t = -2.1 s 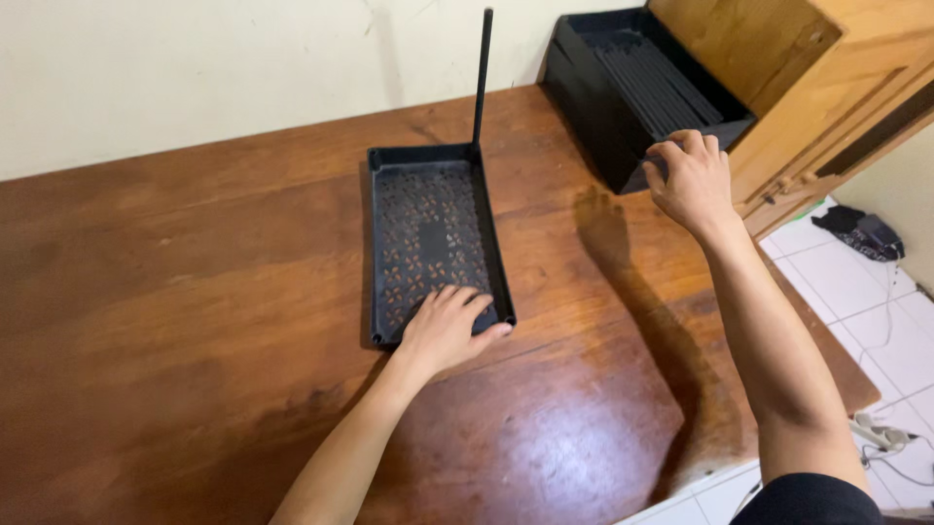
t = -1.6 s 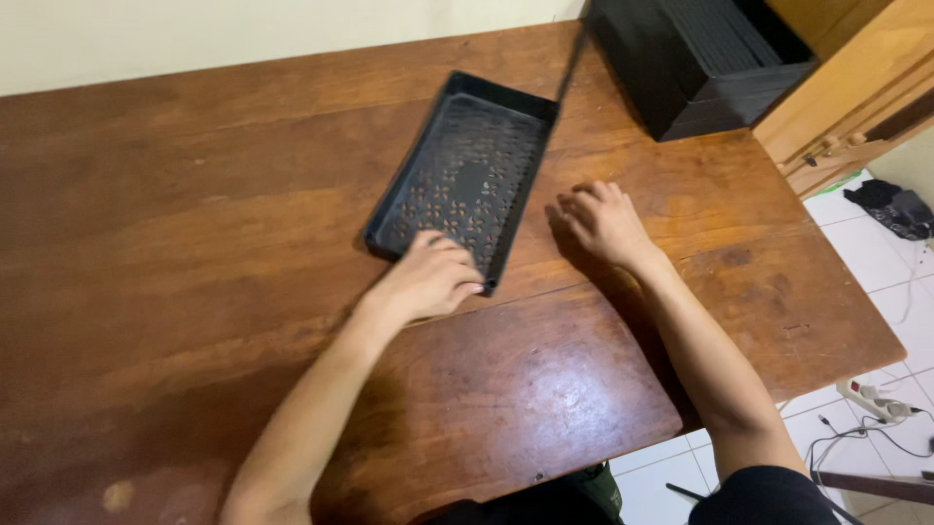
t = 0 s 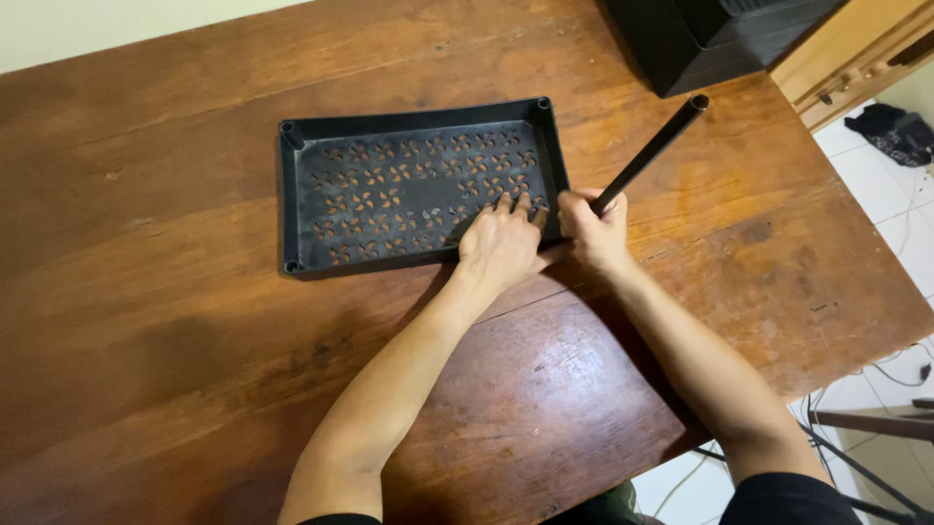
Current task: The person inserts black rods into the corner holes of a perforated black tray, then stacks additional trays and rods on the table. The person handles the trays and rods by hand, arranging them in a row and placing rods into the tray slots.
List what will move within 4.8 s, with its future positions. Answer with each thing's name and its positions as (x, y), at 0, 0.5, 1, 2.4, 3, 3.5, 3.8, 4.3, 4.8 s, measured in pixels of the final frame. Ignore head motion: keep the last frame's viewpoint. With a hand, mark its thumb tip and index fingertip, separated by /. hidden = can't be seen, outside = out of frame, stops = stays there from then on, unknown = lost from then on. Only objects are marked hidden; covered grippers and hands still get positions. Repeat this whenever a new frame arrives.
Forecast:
black perforated tray: (423, 190) (422, 187) (425, 177) (443, 156) (455, 150) (481, 173) (467, 156) (486, 168) (514, 174)
black rod: (639, 160) (648, 146) (648, 146) (662, 124) (612, 158) (494, 195) (448, 185) (386, 160) (366, 129)
left hand: (555, 257)/(535, 208) (562, 249)/(530, 208) (558, 256)/(528, 218) (557, 245)/(560, 223) (549, 258)/(537, 230) (512, 307)/(483, 270) (425, 270)/(494, 245) (390, 210)/(410, 231) (398, 164)/(402, 218)
right hand: (565, 194)/(577, 220) (563, 193)/(585, 216) (565, 194)/(576, 215) (599, 174)/(610, 204) (557, 228)/(566, 224) (538, 289)/(532, 251) (525, 262)/(539, 245) (493, 287)/(509, 269) (500, 302)/(522, 295)

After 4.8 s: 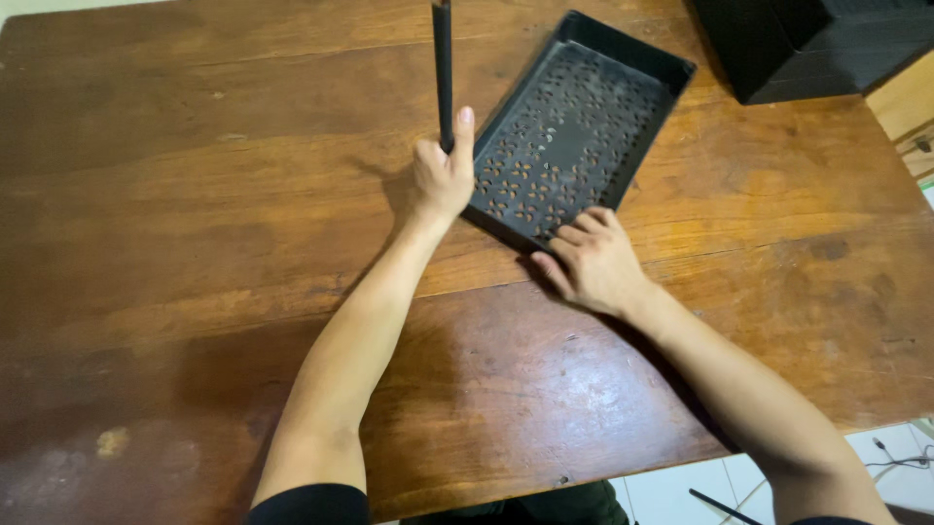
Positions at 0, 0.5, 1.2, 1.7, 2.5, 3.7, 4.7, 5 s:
black perforated tray: (571, 139) (553, 138) (548, 139) (548, 140) (528, 106) (552, 61) stops
black rod: (445, 99) (446, 123) (447, 125) (445, 128) (595, 71) (731, 203) (750, 184) (756, 177)
left hand: (467, 116)/(462, 168) (482, 149)/(465, 197) (467, 152)/(464, 207) (461, 147)/(465, 195) (498, 177)/(481, 128) (580, 209)/(573, 145) (591, 204)/(577, 142) (585, 187)/(565, 135)
right hand: (538, 259)/(561, 258) (552, 259)/(571, 255) (549, 256)/(571, 254) (547, 258)/(570, 256) (548, 237)/(555, 226) (583, 207)/(603, 198) (584, 190)/(582, 187) (594, 192)/(621, 177)

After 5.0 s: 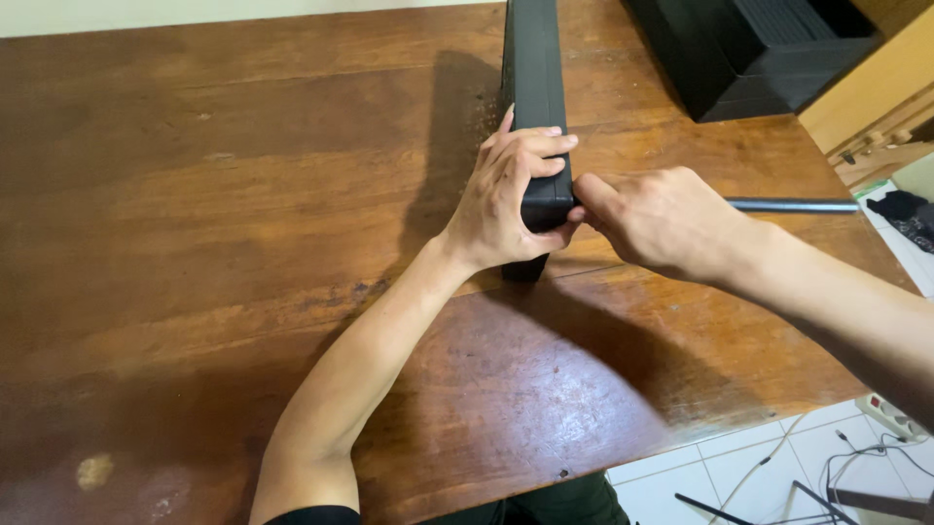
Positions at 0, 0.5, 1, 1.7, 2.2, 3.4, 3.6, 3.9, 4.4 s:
black perforated tray: (534, 102) (517, 105) (509, 104) (466, 147) (446, 174) (453, 155) (456, 156) (456, 166) (467, 111)
black rod: (727, 204) (705, 200) (719, 171) (686, 103) (646, 81) (646, 63) (660, 59) (647, 70) (675, 138)
left hand: (571, 217)/(554, 171) (574, 210)/(558, 172) (587, 224)/(577, 162) (633, 207)/(610, 165) (635, 192)/(597, 166) (651, 173)/(608, 147) (652, 163)/(607, 153) (647, 175)/(611, 153) (588, 202)/(567, 174)
right hand: (582, 221)/(605, 207) (597, 213)/(628, 205) (612, 197)/(623, 185) (683, 99)/(662, 105) (657, 87)/(643, 97) (654, 84)/(636, 80) (674, 62)/(666, 66) (653, 89)/(634, 84) (648, 142)/(679, 96)

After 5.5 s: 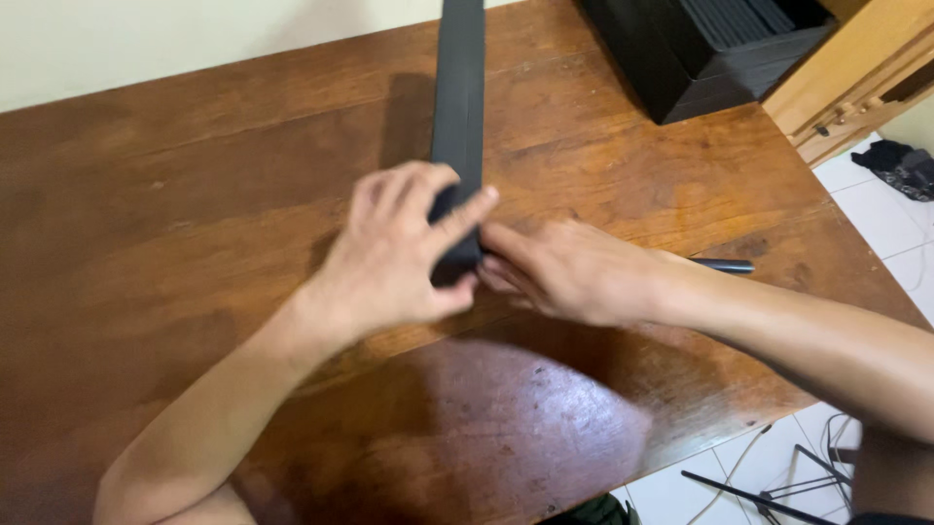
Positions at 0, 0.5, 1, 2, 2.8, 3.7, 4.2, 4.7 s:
black perforated tray: (458, 124) (463, 100) (478, 105) (494, 101) (509, 117) (517, 120) (518, 116) (515, 112)
black rod: (628, 262) hidden hidden (497, 213) (505, 233) hidden hidden hidden
left hand: (466, 292)/(494, 198) (431, 112)/(384, 106) (437, 103)/(388, 89) (458, 109)/(407, 90) (475, 112)/(422, 98) (479, 110)/(428, 95) (483, 111)/(429, 94) (483, 116)/(428, 100)
right hand: (493, 276)/(495, 257) (393, 150)/(414, 146) (405, 132)/(414, 146) (411, 137)/(418, 161) (434, 166)/(450, 159) (428, 150)/(438, 152) (417, 147)/(438, 151) (416, 145)/(437, 149)

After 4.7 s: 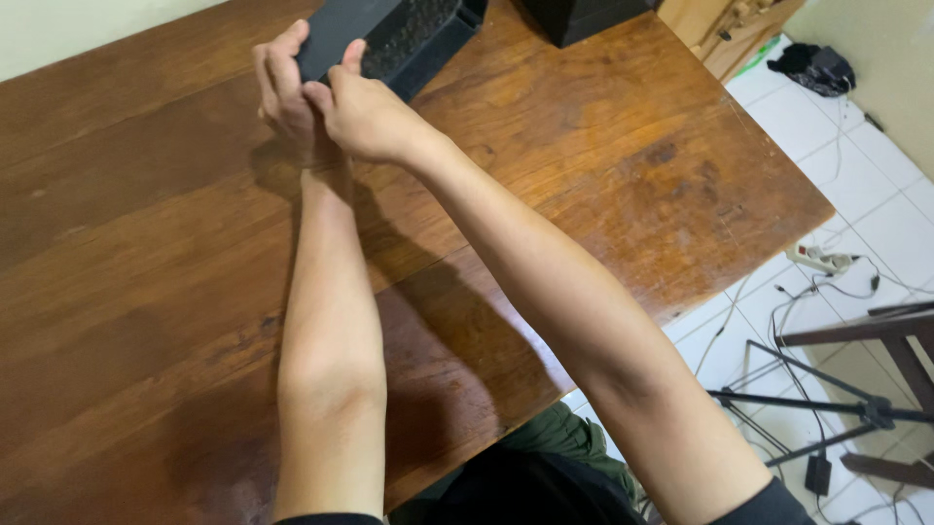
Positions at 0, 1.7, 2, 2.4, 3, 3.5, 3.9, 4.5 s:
black perforated tray: (397, 35) hidden (189, 134) (247, 123) (274, 109) (283, 129) (273, 126) (271, 129)
black rod: hidden (413, 205) (437, 235) (454, 244) (437, 139) (423, 48) stops
right hand: (306, 88)/(332, 92) (350, 94)/(338, 102) (400, 143)/(394, 156) (430, 160)/(421, 171) (434, 132)/(430, 168) (411, 104)/(416, 95) (399, 105)/(408, 125) (397, 110)/(401, 123)

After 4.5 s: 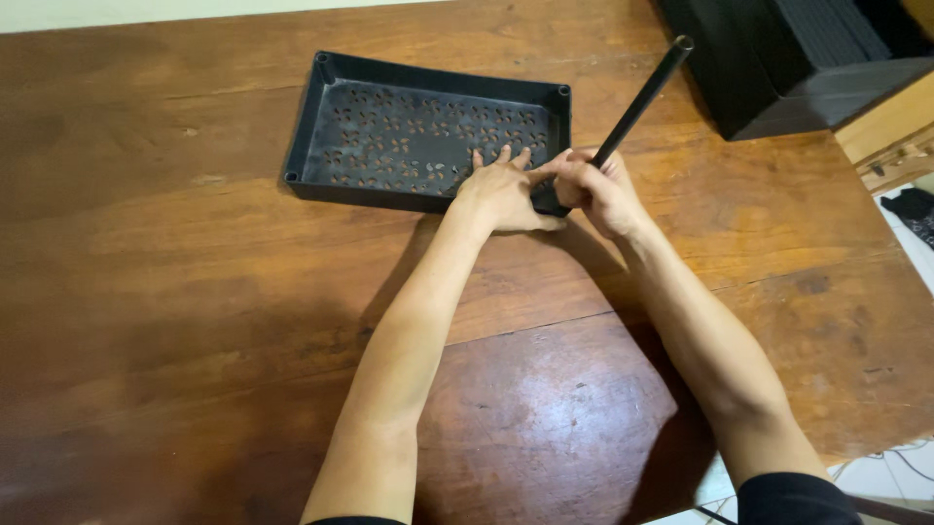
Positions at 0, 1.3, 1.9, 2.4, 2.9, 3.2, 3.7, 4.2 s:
black perforated tray: (430, 140) (440, 140) (442, 138) (440, 139) (452, 138) stops
black rod: (628, 121) (635, 142) (639, 141) (641, 135) (655, 142) (649, 139) (643, 143) (645, 146)
left hand: (559, 234)/(558, 160) (555, 244)/(571, 167) (551, 243)/(577, 164) (553, 245)/(577, 165) (558, 245)/(585, 168) (544, 232)/(585, 167) (538, 237)/(584, 170) (555, 246)/(586, 171)
right hand: (569, 164)/(568, 178) (565, 172)/(570, 199) (558, 177)/(575, 201) (558, 179)/(575, 203) (570, 177)/(582, 200) (558, 201)/(572, 198) (550, 208)/(574, 201) (567, 195)/(577, 210)

